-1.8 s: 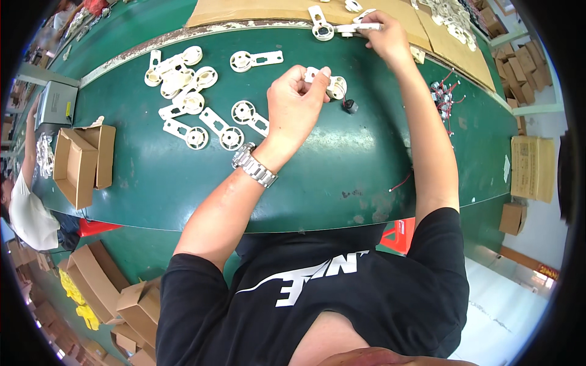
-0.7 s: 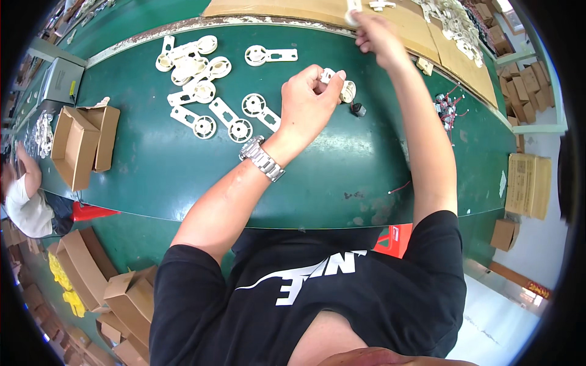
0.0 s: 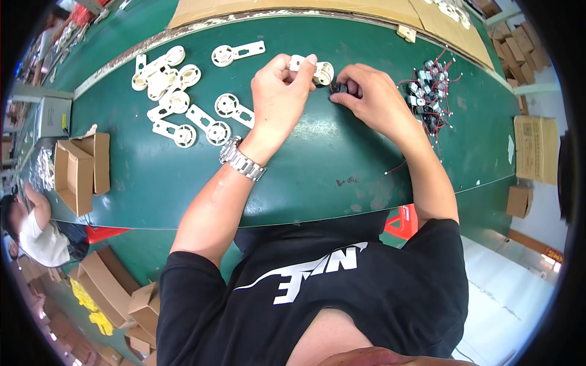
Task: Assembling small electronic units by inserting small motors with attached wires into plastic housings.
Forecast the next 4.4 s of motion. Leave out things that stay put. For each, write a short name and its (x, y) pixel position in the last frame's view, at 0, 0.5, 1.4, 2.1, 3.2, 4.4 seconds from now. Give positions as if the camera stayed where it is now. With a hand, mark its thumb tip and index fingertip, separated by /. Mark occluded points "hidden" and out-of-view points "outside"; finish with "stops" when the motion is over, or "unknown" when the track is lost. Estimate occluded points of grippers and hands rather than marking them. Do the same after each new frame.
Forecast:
white plastic housing: (312, 69) (313, 70) (318, 69) (325, 77) (324, 73) outside
small motor with wires: (340, 89) (339, 77) (338, 72) (341, 81) (342, 78) outside
left hand: (315, 61)/(309, 75) (316, 66)/(314, 77) (309, 59)/(315, 72) (320, 67)/(323, 79) (314, 61)/(319, 74) (247, 70)/(244, 50)
right hand: (337, 100)/(345, 83) (332, 88)/(336, 76) (336, 75)/(337, 67) (335, 80)/(325, 69) (332, 72)/(322, 70) outside

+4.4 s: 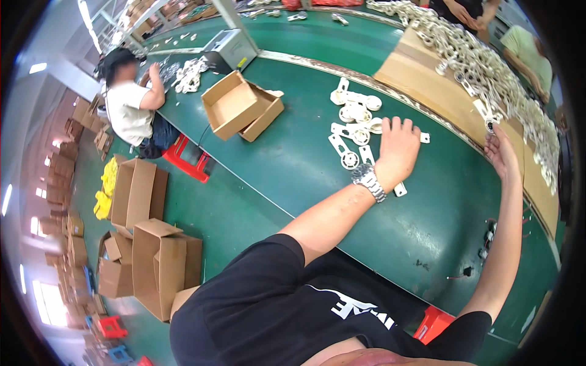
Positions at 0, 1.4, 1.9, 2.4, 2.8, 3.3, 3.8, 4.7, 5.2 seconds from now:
white plastic housing: (412, 135) (452, 154) (451, 157) (453, 158) (454, 157) (458, 162) (461, 169) stops
small motor with wires: hidden (483, 196) (481, 187) (481, 187) (468, 186) (472, 185) (464, 186) (468, 186) (464, 183)
left hand: (405, 148)/(412, 132) (455, 165)/(450, 155) (453, 162)/(455, 158) (449, 157)/(456, 153) (450, 157)/(457, 152) (455, 163)/(460, 152) (458, 180)/(462, 166) (459, 182)/(463, 170) (459, 179)/(464, 162)
right hand: (493, 125)/(490, 126) (475, 191)/(479, 189) (473, 185)/(481, 183) (475, 188)/(482, 179) (464, 188)/(470, 180) (468, 186)/(475, 178) (460, 189)/(467, 180) (467, 191)/(473, 184) (461, 186)/(466, 182)

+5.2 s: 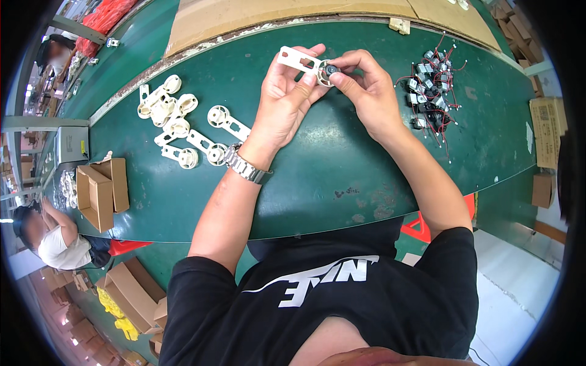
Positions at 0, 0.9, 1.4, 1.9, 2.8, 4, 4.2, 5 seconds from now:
white plastic housing: (308, 66) (310, 69) (315, 70) (320, 73) (317, 51) hidden hidden hidden
small motor with wires: (331, 70) (327, 76) (332, 77) (338, 79) (338, 53) hidden hidden hidden
white plastic housing: (228, 123) (228, 123) (228, 123) (228, 123) (228, 123) (298, 73) (296, 74) (293, 73)
small motor with wires: hidden hidden hidden hidden hidden (435, 100) (401, 58) (345, 80)
left hand: (316, 74)/(309, 50) (300, 59)/(320, 48) (305, 60)/(328, 50) unknown
right hand: (330, 77)/(332, 68) (325, 79)/(314, 61) (332, 76)/(319, 67) (332, 74)/(321, 68) (332, 50)/(329, 50) (430, 106)/(435, 96) (401, 69)/(401, 58) (335, 83)/(342, 69)

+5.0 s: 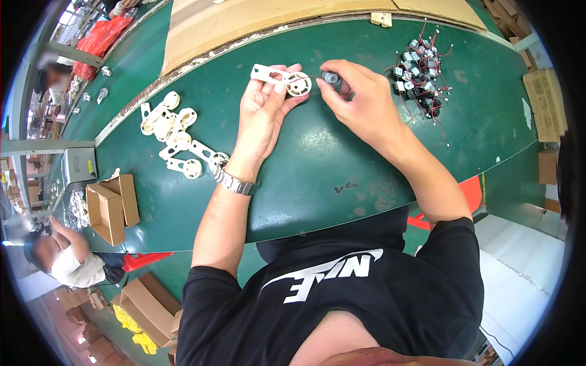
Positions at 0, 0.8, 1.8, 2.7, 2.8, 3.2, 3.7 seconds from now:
white plastic housing: (282, 79) (287, 81) (291, 87) (289, 84) (289, 84) (295, 72) (296, 91)
small motor with wires: (331, 79) (317, 85) (318, 88) (307, 88) (308, 88) (313, 81) (316, 92)
left hand: (280, 80)/(283, 68) (293, 86)/(289, 69) (304, 92)/(305, 75) (290, 85)/(295, 67) (291, 84)/(295, 67) (278, 84)/(292, 79) (291, 89)/(295, 79)
right hand: (322, 83)/(326, 68) (315, 93)/(312, 75) (317, 99)/(323, 83) (310, 90)/(309, 74) (307, 92)/(298, 77) (318, 79)/(304, 72) (312, 94)/(305, 86)

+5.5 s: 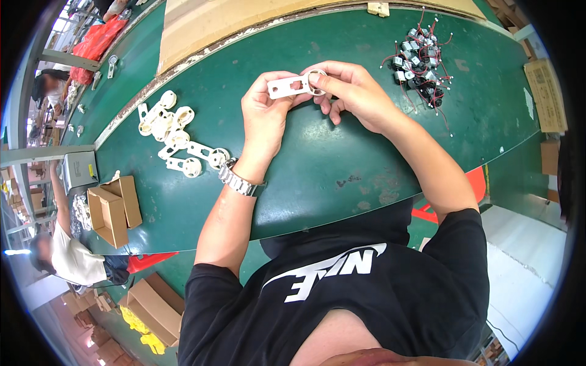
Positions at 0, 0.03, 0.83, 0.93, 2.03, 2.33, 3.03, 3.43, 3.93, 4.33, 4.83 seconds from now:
white plastic housing: (209, 154) (209, 154) (209, 154) (209, 154) (206, 114) (287, 76) (289, 80) (288, 78) (291, 83) (298, 89) (298, 88)
small motor with wires: hidden hidden hidden hidden hidden (402, 71) (365, 76) (351, 82) (332, 90) (322, 85) (320, 83)
left hand: (296, 88)/(296, 76) (295, 88)/(294, 76) (294, 86)/(295, 76) (299, 86)/(298, 76) (204, 123)/(204, 110) (277, 85)/(275, 72) (289, 92)/(288, 74) (288, 90)/(288, 72) (292, 94)/(292, 76) (297, 99)/(296, 82) (301, 101)/(295, 84)
right hand: (312, 75)/(303, 80) (312, 76)/(303, 81) (312, 89)/(305, 89) (312, 91)/(305, 90) (371, 35)/(369, 32) (419, 84)/(404, 72) (340, 37)/(336, 41) (327, 73)/(332, 68) (316, 94)/(320, 80) (315, 98)/(312, 77) (315, 94)/(317, 80)

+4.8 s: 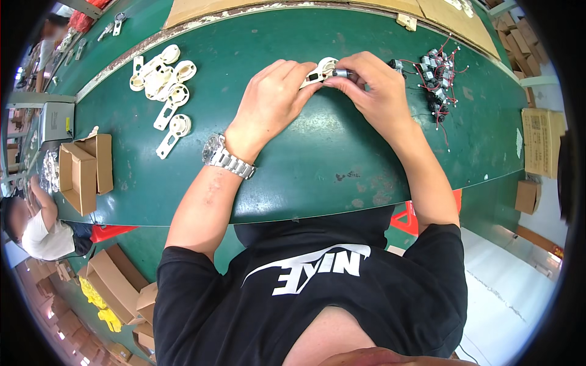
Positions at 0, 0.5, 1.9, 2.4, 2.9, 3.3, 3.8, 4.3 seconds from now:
white plastic housing: (319, 72) (320, 74) (331, 78) (332, 78) (330, 76) (332, 80) (337, 13) hidden
small motor with wires: (341, 73) (333, 74) (342, 77) (344, 76) (342, 72) (343, 79) (354, 12) hidden
white plastic housing: (175, 134) (175, 134) (175, 134) (175, 134) (175, 134) (175, 134) (179, 128) (241, 81)
small motor with wires: (396, 67) (396, 67) (396, 67) (396, 67) (396, 67) (396, 67) (396, 67) (390, 79)
left hand: (316, 87)/(315, 68) (318, 88)/(314, 70) (325, 93)/(325, 72) (326, 92)/(325, 71) (324, 91)/(323, 70) (325, 93)/(325, 73) (184, 134)/(167, 122) (222, 98)/(226, 89)
right hand: (333, 83)/(339, 70) (337, 81)/(333, 66) (342, 76)/(329, 62) (338, 71)/(330, 69) (339, 78)/(329, 61) (337, 81)/(336, 71) (349, 11)/(347, 11) (394, 83)/(381, 71)

